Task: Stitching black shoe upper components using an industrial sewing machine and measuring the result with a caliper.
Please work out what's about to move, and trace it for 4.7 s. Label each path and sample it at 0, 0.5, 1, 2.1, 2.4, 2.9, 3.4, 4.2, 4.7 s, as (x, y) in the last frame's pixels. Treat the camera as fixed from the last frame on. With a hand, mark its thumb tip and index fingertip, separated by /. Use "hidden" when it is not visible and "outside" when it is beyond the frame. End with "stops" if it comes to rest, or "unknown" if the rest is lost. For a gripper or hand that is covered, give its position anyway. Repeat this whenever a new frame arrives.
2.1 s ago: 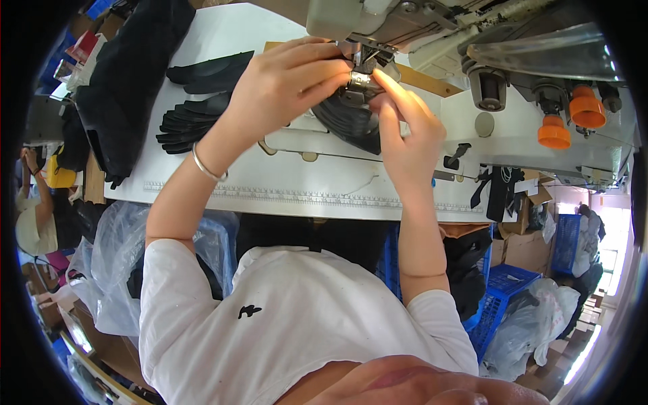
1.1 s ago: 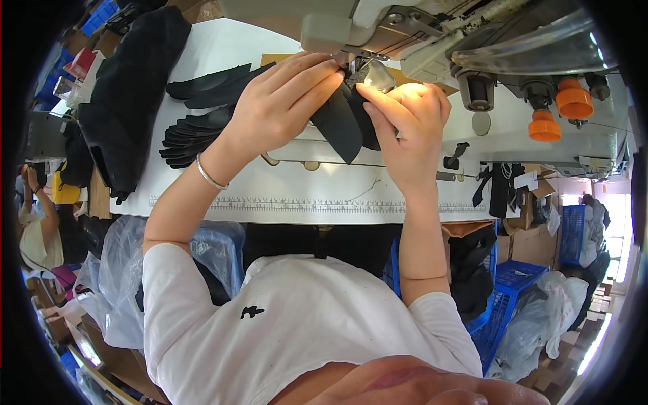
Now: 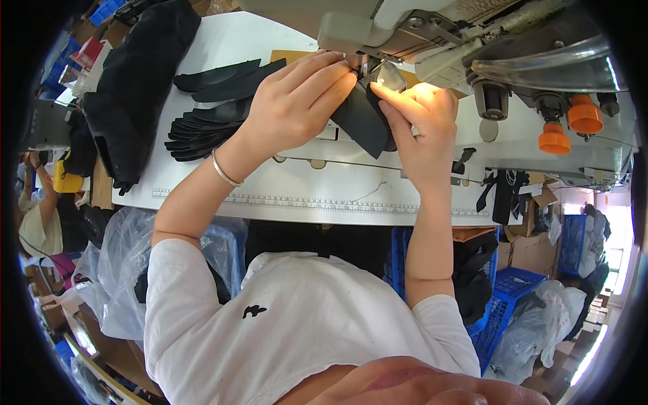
black shoe upper: (362, 116) (367, 115) (363, 103) (367, 96) (364, 90) (361, 89) (364, 89) (381, 86) (382, 100)
left hand: (326, 94)/(345, 74) (331, 94)/(345, 75) (321, 110)/(349, 87) (381, 127)/(376, 101) (380, 121)/(376, 99) (385, 120)/(377, 100) (377, 119)/(373, 95) (354, 116)/(367, 94) (352, 115)/(361, 92)
right hand: (378, 107)/(372, 89) (382, 101)/(372, 85) (382, 119)/(379, 98) (393, 90)/(401, 74) (399, 88)/(403, 69) (408, 90)/(410, 70) (417, 96)/(420, 79) (408, 117)/(385, 86) (391, 132)/(389, 100)

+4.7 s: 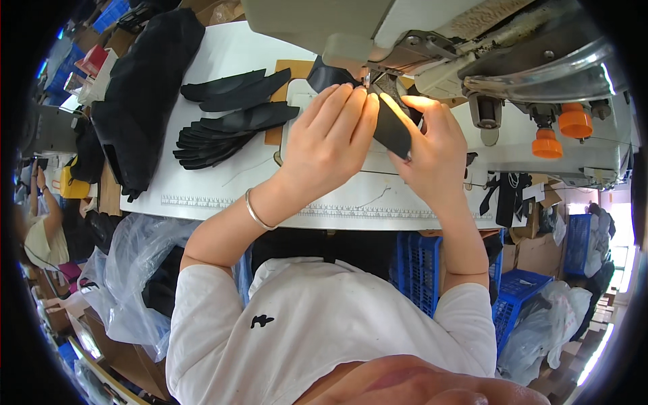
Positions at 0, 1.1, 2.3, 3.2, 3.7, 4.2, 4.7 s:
black shoe upper: (385, 109) (372, 118) (372, 122) (372, 129) stops
left hand: (357, 124)/(365, 102) (344, 113)/(360, 97) (331, 107)/(355, 94) (344, 111)/(358, 102) (344, 110)/(356, 100) (340, 110)/(353, 99) (335, 106)/(350, 92)
right hand: (394, 139)/(391, 109) (374, 141)/(382, 110) (376, 157)/(382, 127) (382, 148)/(380, 133) (384, 139)/(381, 126) (388, 127)/(382, 116) (388, 114)/(382, 105)

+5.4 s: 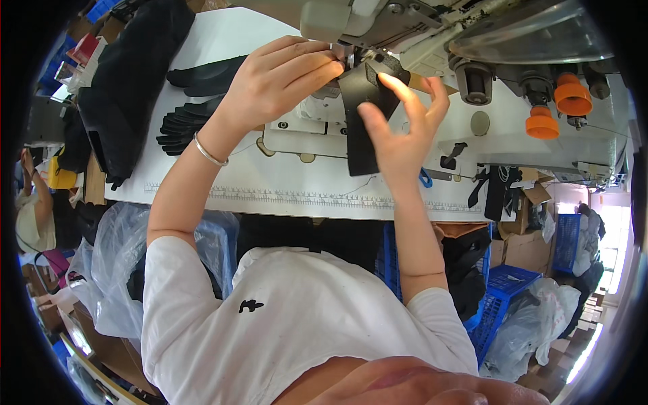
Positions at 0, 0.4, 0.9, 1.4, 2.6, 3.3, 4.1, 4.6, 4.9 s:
black shoe upper: (369, 99) (374, 89) (376, 79) (381, 74) (192, 119) (198, 160) (247, 157) (249, 156) (252, 156)
blue thread snips: (425, 178) (425, 178) (425, 178) (425, 178) (425, 178) (425, 178) (425, 178) (424, 186) (438, 183)
left hand: (317, 80)/(332, 65) (322, 76)/(333, 70) (321, 87)/(334, 75) (324, 82)/(332, 74) (216, 136)/(198, 102) (239, 167)/(232, 144) (233, 177)/(244, 152) (234, 176)/(246, 154) (238, 180)/(251, 159)
right hand: (355, 108)/(382, 80) (373, 129)/(366, 93) (399, 112)/(380, 82) (407, 88)/(387, 63) (257, 107)/(260, 81) (215, 132)/(244, 133) (408, 173)/(401, 167) (419, 171)/(424, 162) (424, 166)/(430, 152)

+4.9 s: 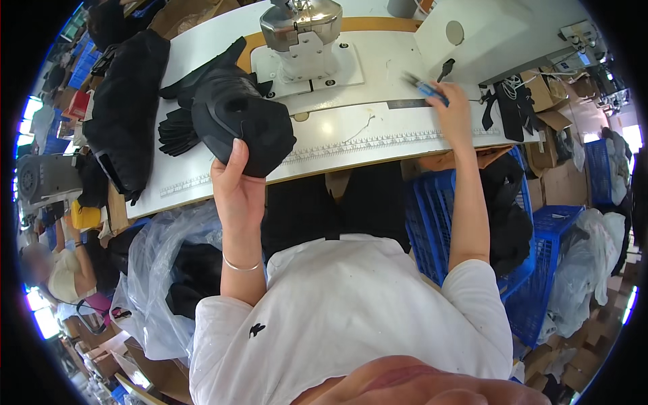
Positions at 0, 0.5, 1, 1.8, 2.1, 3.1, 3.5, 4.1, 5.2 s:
black shoe upper: (241, 119) (217, 132) (206, 131) (237, 119) (237, 118) (249, 121) (259, 126) (273, 133) (280, 133)
blue thread snips: (429, 91) (444, 92) stops
steel ruler: (413, 103) (411, 103) (414, 106) (309, 128) (307, 128) (353, 118) (355, 130) (363, 121) (341, 151)
left hand: (232, 144)/(242, 124) (235, 131)/(247, 116) (232, 129)/(242, 117) (266, 124)/(264, 113) (264, 125)/(262, 113) (265, 134)/(264, 118) (291, 149)/(285, 135) (295, 146)/(294, 129) (289, 150)/(305, 125)
right hand: (426, 103)/(428, 87) (422, 111)/(424, 99) (425, 113)/(425, 101) (332, 122)/(344, 116) (327, 127)/(336, 112) (315, 143)/(318, 128) (316, 142)/(333, 146) (337, 135)/(342, 125) (347, 154)/(357, 140)

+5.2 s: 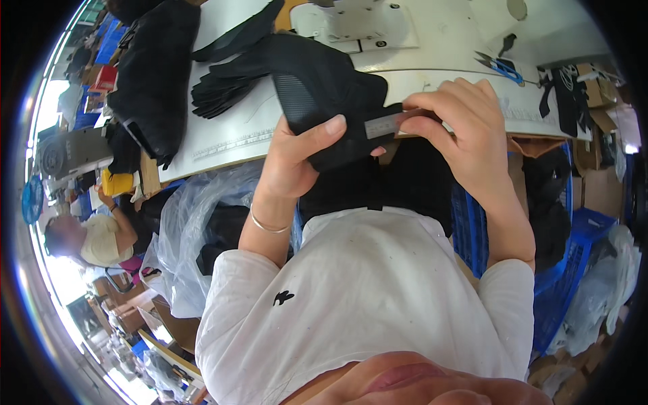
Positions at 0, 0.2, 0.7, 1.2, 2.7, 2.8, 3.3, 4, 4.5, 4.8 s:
black shoe upper: (329, 99) (298, 94) (161, 123) (168, 126) (156, 122) stops
steel ruler: (397, 124) (448, 95) (486, 79) (501, 98) stops
curved black strip: hidden hidden (252, 70) (252, 70) (285, 68) (297, 60) (331, 83) (471, 143) (503, 142) (518, 142)
black shoe upper: hidden hidden hidden hidden (559, 179) (559, 179) (550, 169) hidden hidden hidden
left hand: (338, 118)/(357, 91) (298, 110)/(297, 86) (162, 178)/(162, 168) (201, 151)/(162, 154) (277, 81)/(286, 59) (282, 73)/(291, 46) (322, 94)/(329, 60) (516, 219)/(528, 203) (520, 233)/(525, 226) (511, 216)/(512, 207)
right hand: (403, 127)/(415, 113) (446, 117)/(446, 89) (486, 81)/(488, 65) (475, 379)/(422, 372) (468, 188)/(461, 183) (543, 189)/(538, 184) (539, 177)/(539, 175) (524, 189)/(530, 173) (505, 180)/(505, 165) (500, 177)/(497, 163)

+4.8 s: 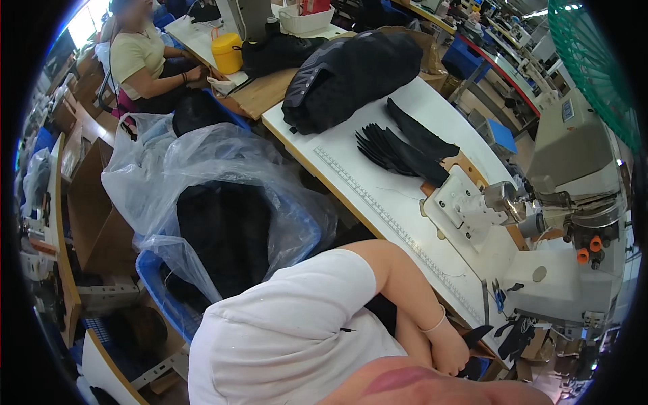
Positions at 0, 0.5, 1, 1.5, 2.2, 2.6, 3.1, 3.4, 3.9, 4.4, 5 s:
curved black strip: (476, 336) (468, 306) (421, 299) (462, 246) (468, 223) (499, 194) (509, 197) (511, 196) stops
black shoe upper: hidden hidden (482, 283) (509, 232) (499, 225) (507, 223) stops
left hand: (436, 375)/(439, 371) (459, 329)/(482, 311) (454, 301)/(471, 301) (455, 247)/(473, 251) (441, 226)/(457, 222) (459, 200)/(476, 185) (480, 212)/(500, 207) (482, 211)/(501, 206) (490, 209)/(502, 205) stops
right hand: (450, 348)/(454, 340) (455, 322)/(455, 310) (503, 292)/(514, 277) (507, 248)/(511, 239) (492, 237)/(499, 226) (493, 235)/(497, 221) (493, 235)/(497, 222) (493, 235)/(497, 222) (496, 235)/(500, 221) stops

